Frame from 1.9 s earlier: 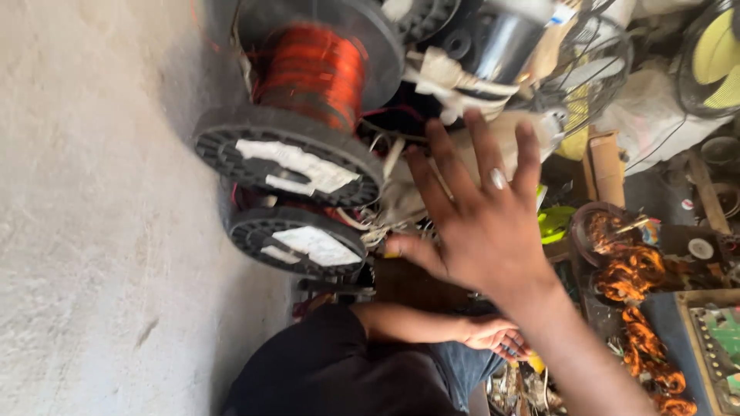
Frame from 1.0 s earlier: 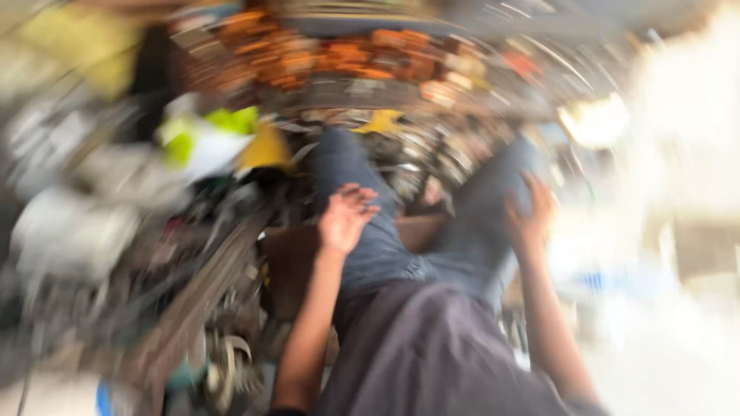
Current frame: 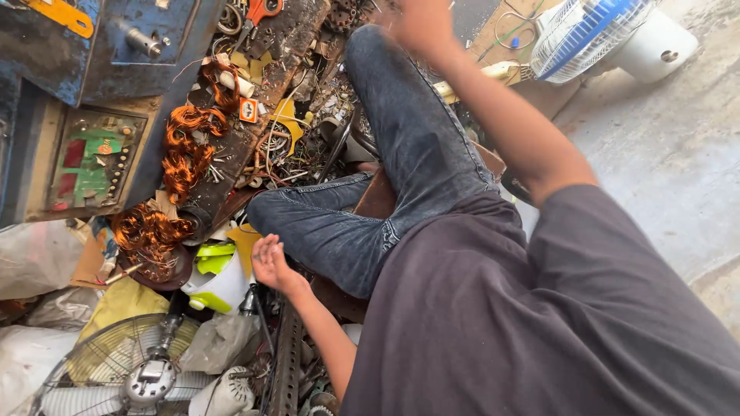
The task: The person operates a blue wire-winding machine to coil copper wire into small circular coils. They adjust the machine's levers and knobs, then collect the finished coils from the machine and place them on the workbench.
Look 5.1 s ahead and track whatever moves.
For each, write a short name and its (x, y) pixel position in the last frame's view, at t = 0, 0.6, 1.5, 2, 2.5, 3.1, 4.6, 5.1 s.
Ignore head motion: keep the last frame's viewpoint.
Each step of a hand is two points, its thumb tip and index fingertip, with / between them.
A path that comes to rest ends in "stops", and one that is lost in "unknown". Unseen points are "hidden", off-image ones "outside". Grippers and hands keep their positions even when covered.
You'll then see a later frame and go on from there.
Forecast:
black pedal crank: (522, 178) (522, 178) (522, 178) (491, 174) (521, 157) (505, 170) hidden (515, 159)
left hand: (275, 243)/(262, 236) (251, 210)/(238, 205) (268, 222)/(284, 208) (272, 225)/(288, 211) (279, 224)/(296, 211) (281, 223)/(297, 210) (229, 233)/(230, 230) (289, 166)/(275, 145)
right hand: (385, 18)/(391, 4) (537, 69)/(546, 59) (480, 105)/(493, 103) (533, 185)/(541, 181) (552, 158)/(570, 150) (540, 177)/(530, 175) (338, 139)/(338, 119) (324, 147)/(292, 174)

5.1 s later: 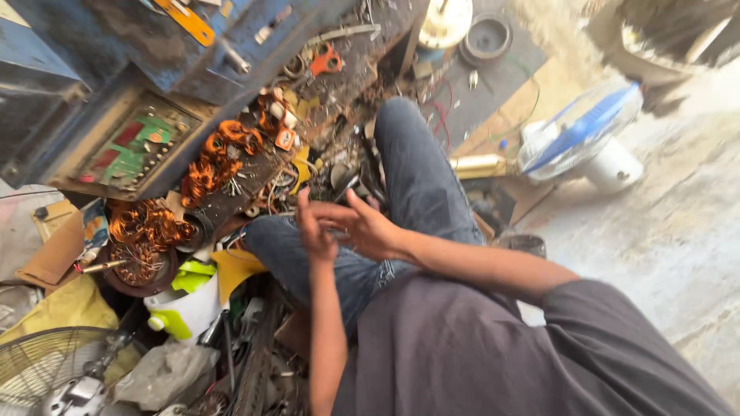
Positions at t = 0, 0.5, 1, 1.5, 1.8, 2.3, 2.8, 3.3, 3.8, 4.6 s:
left hand: (311, 206)/(302, 186) (352, 213)/(329, 188) (306, 225)/(283, 203) (282, 248)/(273, 244) (290, 247)/(283, 247) (289, 246)/(284, 246) (296, 243)/(289, 242) (289, 246)/(263, 241) (295, 234)/(264, 224) (290, 234)/(258, 229)
right hand: (351, 196)/(315, 214) (349, 178)/(324, 189) (421, 140)/(341, 143) (464, 151)/(429, 198) (451, 156)/(421, 208) (398, 215)/(413, 239) (364, 177)/(356, 137) (378, 169)/(372, 122) (379, 154)/(377, 114) (381, 133)/(378, 88)

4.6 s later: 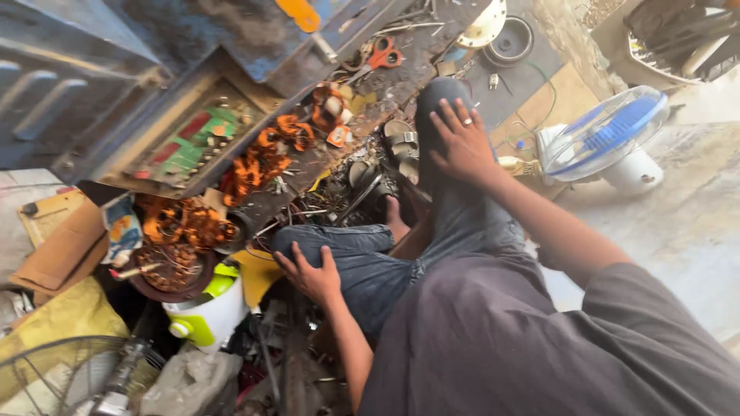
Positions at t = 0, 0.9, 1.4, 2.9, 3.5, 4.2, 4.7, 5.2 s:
left hand: (327, 248)/(294, 242) (334, 259)/(312, 249) (344, 258)/(324, 255) (349, 247)/(329, 244) (348, 245)/(328, 242) (347, 247)/(328, 245) (351, 248)/(333, 246) (346, 245)/(326, 242)
right hand: (433, 155)/(436, 111) (437, 160)/(441, 117) (437, 157)/(438, 114) outside outside outside outside outside

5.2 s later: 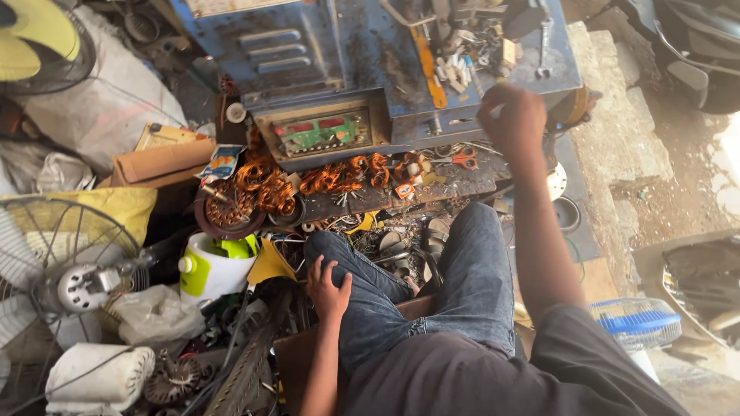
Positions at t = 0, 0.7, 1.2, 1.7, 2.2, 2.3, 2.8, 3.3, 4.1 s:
bunch of white paper scraps: (456, 72) (456, 72) (445, 73) (449, 75) (463, 87) (456, 90) (457, 73) (459, 67) hidden
right hand: (484, 107)/(481, 101) (461, 40)/(465, 38) (435, 85)/(442, 63) (440, 85)/(441, 78) (460, 87)/(461, 81) (446, 93)/(447, 86) (452, 72)/(453, 70) (431, 98)/(431, 101) (460, 192)/(458, 184)

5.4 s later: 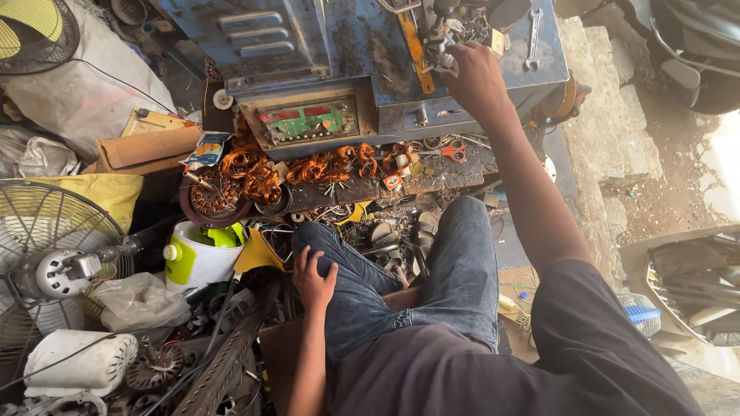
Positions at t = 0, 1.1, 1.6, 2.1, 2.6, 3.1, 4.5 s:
small white paper piece: hidden hidden hidden hidden (440, 44) (426, 177) (392, 258)
bunch of white paper scraps: (445, 62) (422, 44) (439, 51) hidden hidden hidden hidden
left hand: (335, 265)/(321, 253) (331, 267)/(318, 255) (332, 266)/(319, 254) (333, 264)/(319, 252) (345, 258)/(339, 250) (385, 250)/(380, 238) (389, 255)/(383, 250)
right hand: (443, 77)/(449, 48) (532, 114)/(544, 101) (440, 57)/(444, 45) (436, 54)/(440, 46) (441, 59)/(442, 53) (423, 175)/(425, 173) (403, 259)/(400, 256)

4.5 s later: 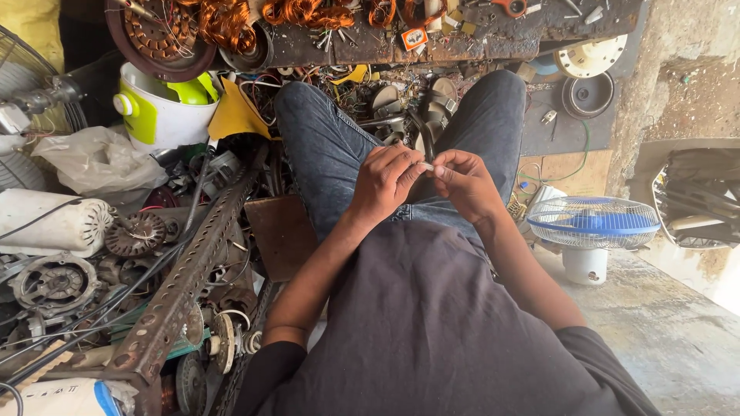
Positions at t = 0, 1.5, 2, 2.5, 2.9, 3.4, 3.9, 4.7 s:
left hand: (425, 165)/(418, 157) (354, 151)/(350, 147) (357, 151)/(352, 147) stops
right hand: (439, 169)/(436, 165) outside outside outside outside outside outside outside

